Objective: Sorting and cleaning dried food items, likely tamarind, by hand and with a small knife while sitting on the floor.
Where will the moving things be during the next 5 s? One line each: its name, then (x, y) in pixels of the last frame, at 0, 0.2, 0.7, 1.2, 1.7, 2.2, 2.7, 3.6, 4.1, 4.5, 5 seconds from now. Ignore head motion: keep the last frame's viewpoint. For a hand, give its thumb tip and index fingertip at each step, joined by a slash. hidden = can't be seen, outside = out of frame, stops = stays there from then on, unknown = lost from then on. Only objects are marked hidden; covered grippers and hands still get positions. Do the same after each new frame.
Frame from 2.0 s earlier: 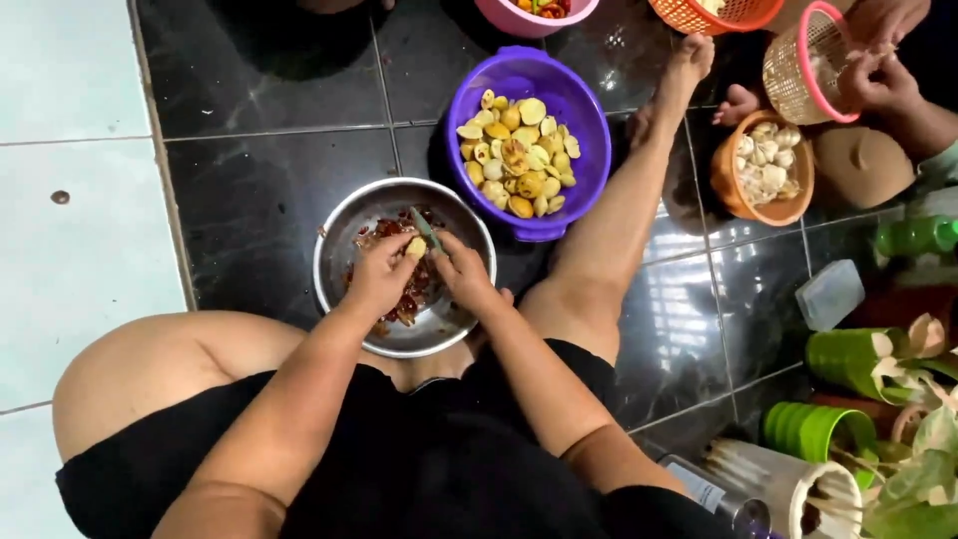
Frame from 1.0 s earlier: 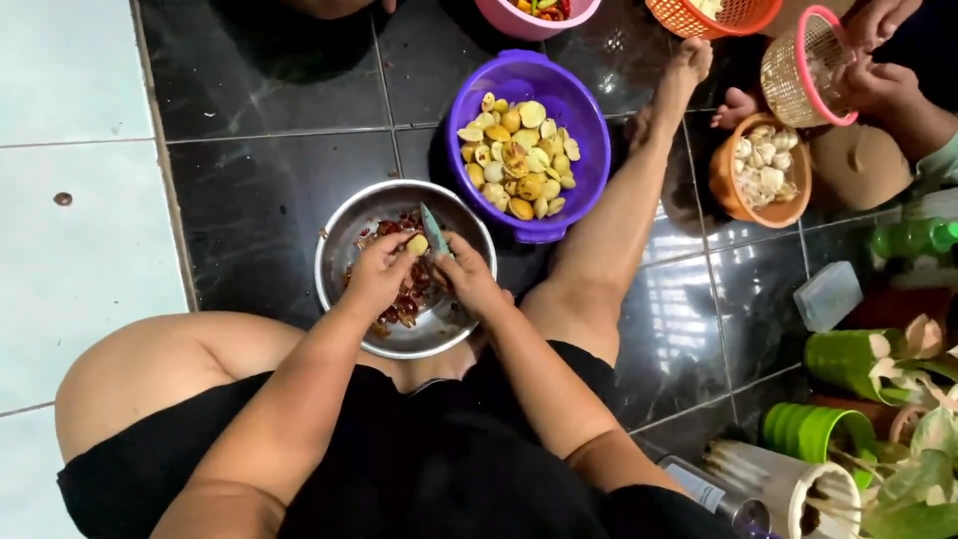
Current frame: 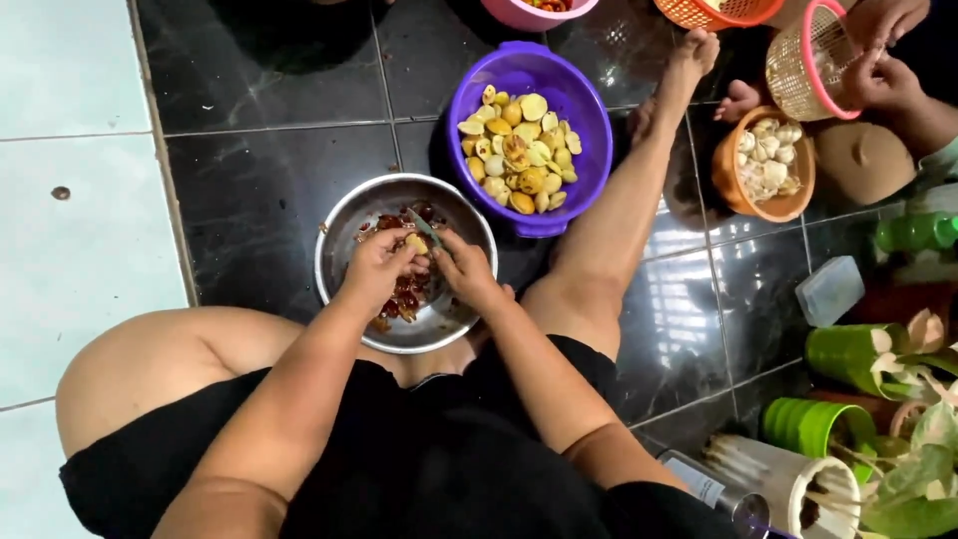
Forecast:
small green knife: (425, 229) (428, 235) (434, 228) (436, 239) (420, 248) (418, 246) (418, 249) (415, 241) (422, 230) (418, 243) (410, 246)
left hand: (410, 247)/(412, 230) (409, 247)/(410, 228) (414, 251)/(417, 231) (388, 244)/(396, 231) (380, 243)/(390, 244) (390, 235)/(395, 232) (383, 234)/(392, 232) (400, 240)/(408, 236) (406, 250)/(413, 233) (400, 246)/(413, 229) (400, 249)/(415, 240)
right hand: (436, 251)/(425, 234) (438, 254)/(425, 236) (438, 251)/(431, 232) (450, 265)/(448, 249) (428, 280)/(424, 255) (424, 267)/(423, 246) (430, 263)/(424, 240) (427, 261)/(417, 232) (433, 253)/(420, 234) (425, 261)/(419, 237) (422, 263)/(415, 239)

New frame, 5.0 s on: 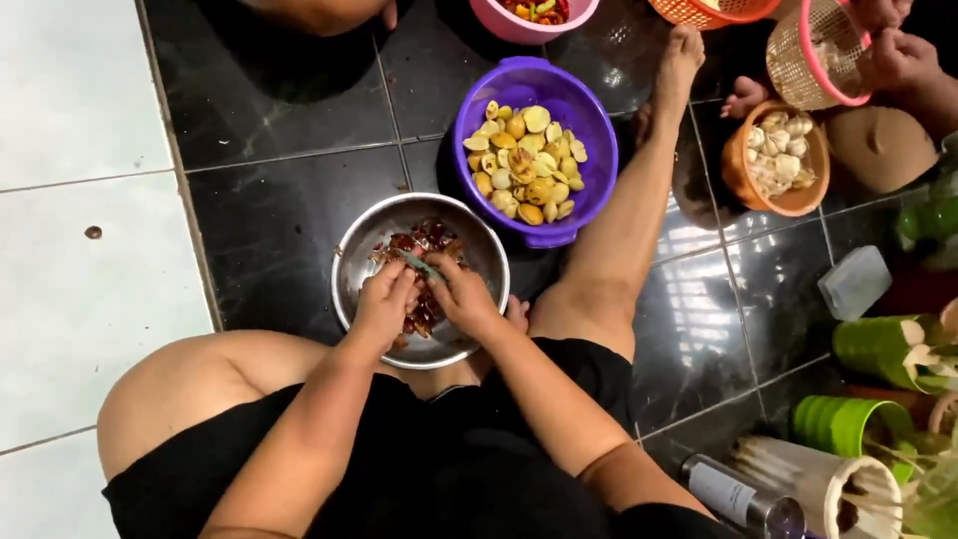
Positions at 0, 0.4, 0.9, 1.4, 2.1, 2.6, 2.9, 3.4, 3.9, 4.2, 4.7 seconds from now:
left hand: (408, 269)/(423, 259) (406, 272)/(416, 257) (409, 273)/(417, 260) (411, 273)/(418, 253) (416, 274)/(420, 261) (417, 274)/(418, 260) (417, 271)/(412, 258) (418, 274)/(421, 261) (420, 277)/(419, 255) (428, 279)/(421, 252) (427, 282)/(417, 251)

